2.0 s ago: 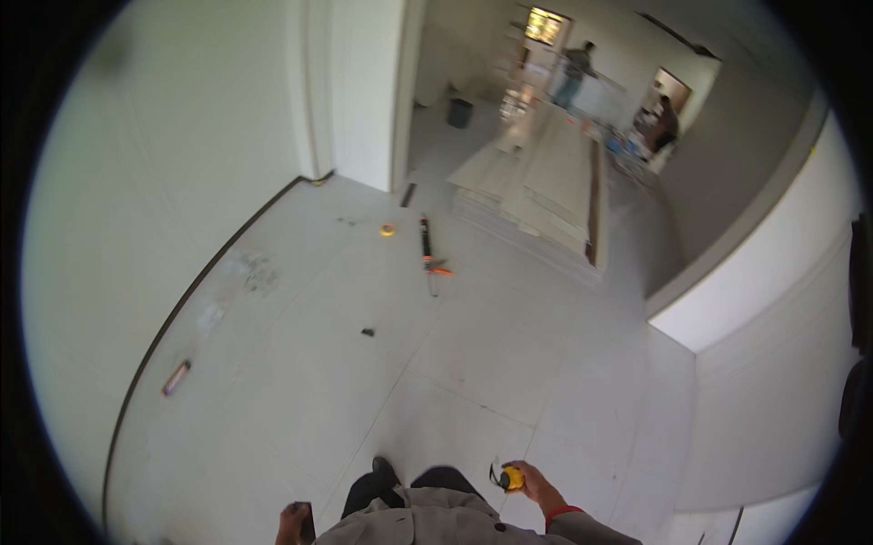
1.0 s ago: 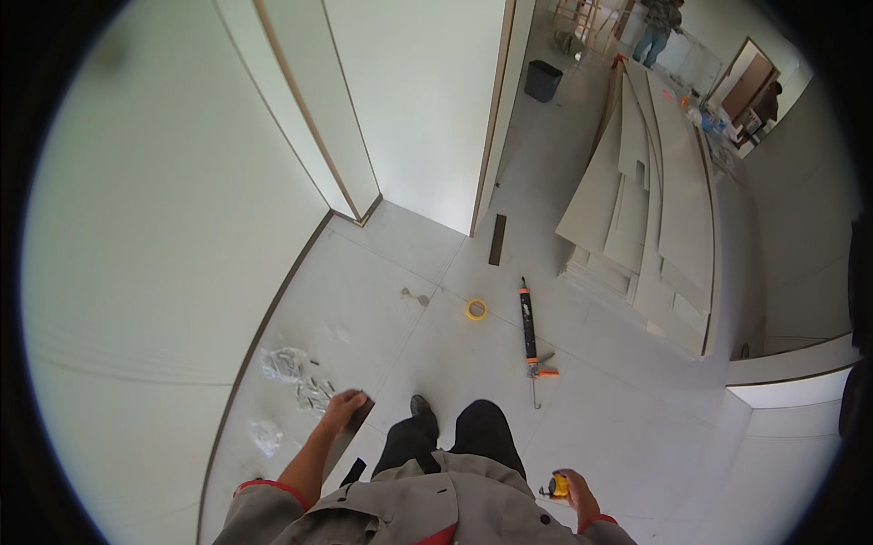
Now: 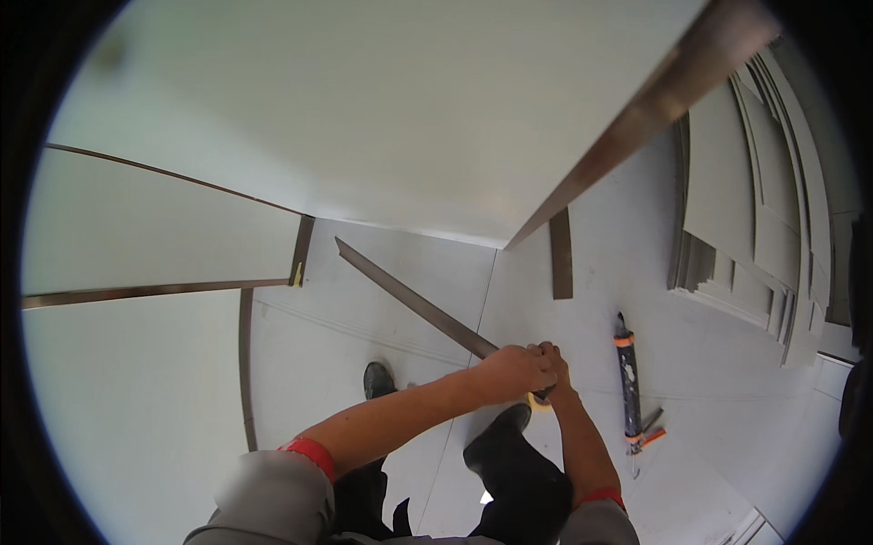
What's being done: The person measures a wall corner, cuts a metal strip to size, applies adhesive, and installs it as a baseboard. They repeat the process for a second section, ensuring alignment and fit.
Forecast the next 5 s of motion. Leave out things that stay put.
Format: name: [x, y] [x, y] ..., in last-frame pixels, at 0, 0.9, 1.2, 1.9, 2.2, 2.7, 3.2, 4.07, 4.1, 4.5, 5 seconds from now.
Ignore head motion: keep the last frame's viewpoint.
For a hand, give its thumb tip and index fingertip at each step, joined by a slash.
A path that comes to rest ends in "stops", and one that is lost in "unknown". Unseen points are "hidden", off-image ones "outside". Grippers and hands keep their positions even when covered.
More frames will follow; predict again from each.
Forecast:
long dark metal baseboard strip: [434, 315] [431, 278] [430, 269] [419, 247] [413, 239] [411, 231] stops
yellow tape measure: [540, 395] [533, 351] stops
left hand: [533, 383]/[544, 378] [485, 310]/[486, 295] [394, 255]/[402, 267] [372, 229]/[378, 234] [365, 224]/[371, 229] [362, 221]/[368, 227] [362, 220]/[367, 224] [357, 224]/[341, 223] stops
right hand: [524, 376]/[530, 353] [531, 324]/[533, 315] [541, 321]/[543, 312] [535, 289]/[536, 285] [529, 275]/[531, 272] [527, 264]/[530, 262] stops

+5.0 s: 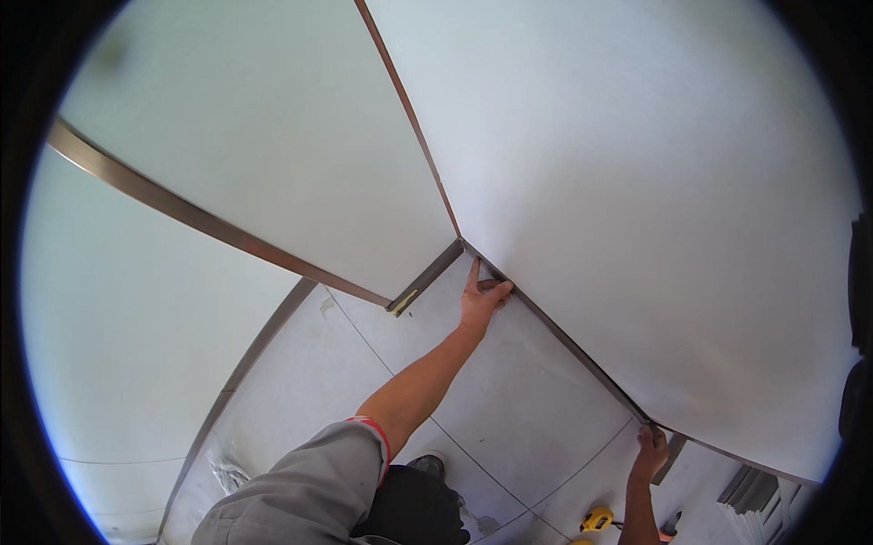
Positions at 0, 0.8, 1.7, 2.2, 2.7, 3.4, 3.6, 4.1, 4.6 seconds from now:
long dark metal baseboard strip: [558, 332] [574, 345] [562, 337] [564, 336] [564, 336] [560, 335] [569, 335] [579, 345] [577, 347]
left hand: [512, 285]/[479, 262] [486, 275]/[456, 254] [513, 285]/[481, 264] [514, 284]/[484, 263] [515, 285]/[484, 263] [511, 283]/[481, 263] [516, 282]/[490, 263] [532, 306]/[519, 298] [542, 317]/[534, 310]
right hand: [647, 431]/[646, 428] [636, 411]/[638, 408] [648, 424]/[646, 423] [647, 428]/[649, 425] [647, 429]/[650, 425] [646, 427]/[646, 427] [649, 430]/[648, 428] [631, 403]/[633, 408] [630, 447]/[634, 444]

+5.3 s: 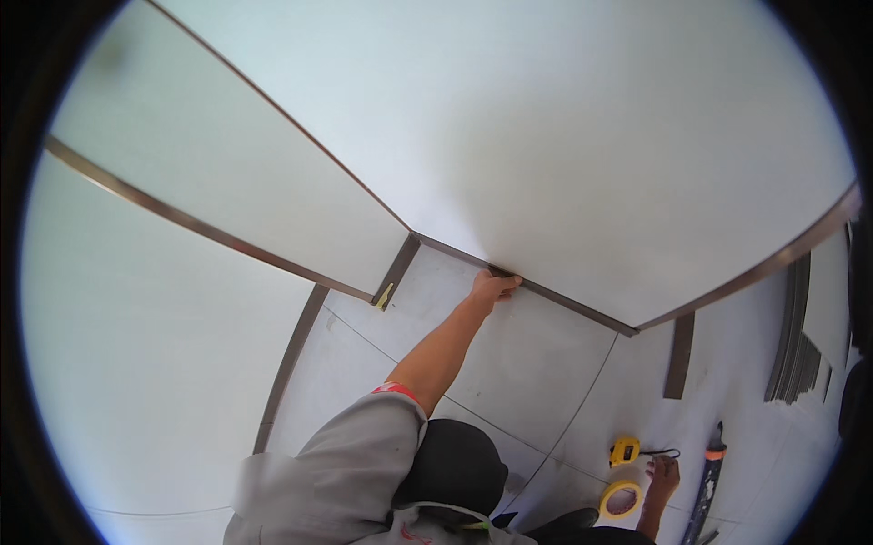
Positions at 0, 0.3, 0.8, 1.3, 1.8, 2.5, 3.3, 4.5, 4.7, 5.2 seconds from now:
small metal corner connector: hidden hidden hidden hidden hidden [327, 500] [318, 507] [370, 525] [345, 523] [345, 523]
small dark corner connector: hidden hidden hidden hidden hidden [342, 541] [342, 541] [343, 541] outside outside
left hand: [521, 280]/[514, 279] [521, 274]/[514, 274] [495, 286]/[492, 285] [462, 394]/[460, 394] [404, 481]/[406, 484] [355, 519]/[354, 522] [317, 515]/[320, 511] [358, 540]/[355, 540] [354, 543]/[351, 543] outside/[325, 542]
right hand: [660, 461]/[659, 460] [666, 463]/[666, 460] [660, 464]/[658, 462] [645, 442]/[659, 429] [632, 445]/[634, 431] [597, 458]/[601, 445] [404, 509]/[410, 499] [362, 529]/[369, 524] [341, 538]/[346, 529] outside/[324, 544]

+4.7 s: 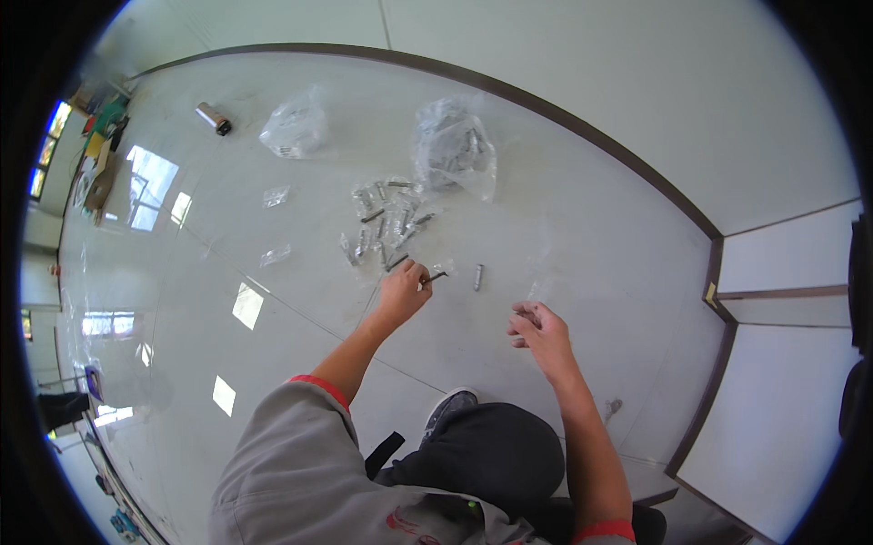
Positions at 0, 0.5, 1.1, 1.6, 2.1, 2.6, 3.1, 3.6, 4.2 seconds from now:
small dark corner connector: [434, 277] [548, 317] [693, 400] [731, 456] [697, 476] [659, 475] [660, 475] [662, 460] [666, 460]
left hand: [428, 285]/[425, 281] [524, 313]/[527, 310] [690, 351]/[679, 366] [729, 423]/[722, 424] [645, 395]/[650, 378] [689, 414]/[696, 399] [679, 433]/[680, 417] [696, 416]/[692, 401] [700, 395]/[696, 389]
right hand: [515, 316]/[514, 308] [534, 319]/[531, 317] [634, 418]/[645, 418] [712, 445]/[712, 438] [693, 467]/[691, 463] [657, 472]/[657, 468] [655, 470]/[655, 466] [656, 454]/[659, 459] [659, 454]/[663, 456]

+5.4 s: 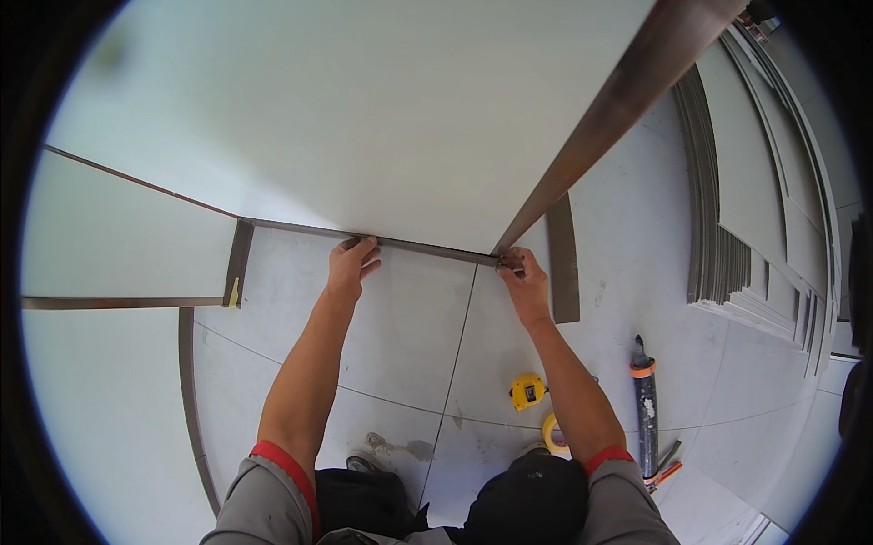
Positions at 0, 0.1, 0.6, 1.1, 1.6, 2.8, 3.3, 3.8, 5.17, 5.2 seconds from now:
right hand: [502, 270]/[506, 256] [502, 269]/[506, 257] [521, 283]/[521, 274] [503, 269]/[504, 264] [504, 268]/[504, 261] [501, 266]/[505, 258] [498, 266]/[504, 259] stops

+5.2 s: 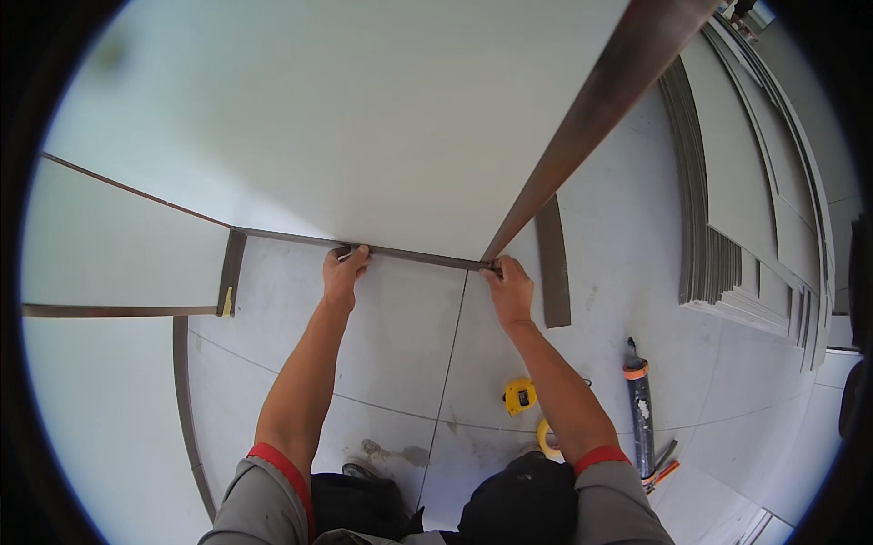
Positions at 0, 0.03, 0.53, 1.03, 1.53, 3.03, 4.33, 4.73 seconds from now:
long dark metal baseboard strip: [367, 248] [366, 247] [364, 249] [356, 250] [347, 254] [391, 297] outside outside
black and orange caulking gun: [640, 420] [640, 420] [640, 420] [640, 420] [640, 420] [640, 420] [535, 389] [405, 369]
small dark corner connector: [492, 267] [492, 266] [498, 271] [519, 279] hidden [540, 273] stops
left hand: [367, 247]/[355, 247] [366, 246]/[354, 247] [367, 246]/[354, 248] [370, 246]/[362, 246] [387, 250]/[376, 248] [291, 289]/[294, 267] [543, 429]/[547, 407] [318, 359]/[376, 348]
right hand: [486, 271]/[497, 268] [486, 271]/[497, 268] [490, 272]/[497, 265] [513, 280]/[519, 263] [504, 285]/[507, 276] [532, 361]/[531, 352] [690, 405]/[685, 378] [641, 419]/[645, 367]

